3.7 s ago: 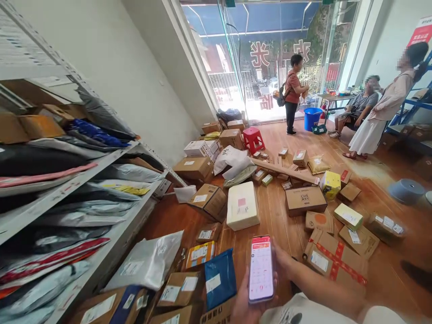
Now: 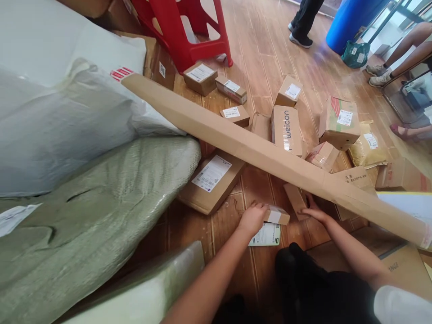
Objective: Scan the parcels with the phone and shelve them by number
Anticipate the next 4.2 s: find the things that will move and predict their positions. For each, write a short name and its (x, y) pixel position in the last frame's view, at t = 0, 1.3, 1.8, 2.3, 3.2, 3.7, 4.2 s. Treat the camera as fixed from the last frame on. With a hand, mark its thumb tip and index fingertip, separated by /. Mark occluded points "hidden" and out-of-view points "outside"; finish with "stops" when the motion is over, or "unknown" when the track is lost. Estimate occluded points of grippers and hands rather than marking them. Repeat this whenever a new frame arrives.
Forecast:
flat white and green parcel: (265, 235) hidden (249, 225) hidden hidden hidden hidden
plain brown cardboard box: (296, 200) (265, 242) (261, 245) hidden hidden hidden hidden
oblong cardboard box with white label: hidden hidden (295, 216) (267, 249) (266, 238) (265, 234) (263, 230)
small cardboard box with white label: (235, 116) (235, 116) (235, 116) (235, 116) (235, 116) (229, 120) (227, 93)
left hand: (258, 220)/(268, 211) (251, 256)/(255, 239) (248, 250)/(240, 230) (245, 237)/(238, 214) (258, 246)/(270, 241) unknown

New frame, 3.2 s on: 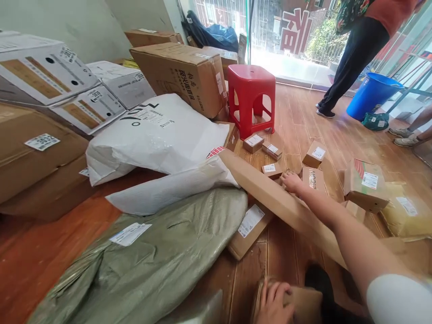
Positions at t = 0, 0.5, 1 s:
oblong cardboard box with white label: (292, 303) (291, 297) (291, 291)
small cardboard box with white label: (272, 170) (268, 171) (274, 159)
right hand: (286, 186)/(281, 179) (274, 177)/(269, 166) (277, 175)/(280, 157)

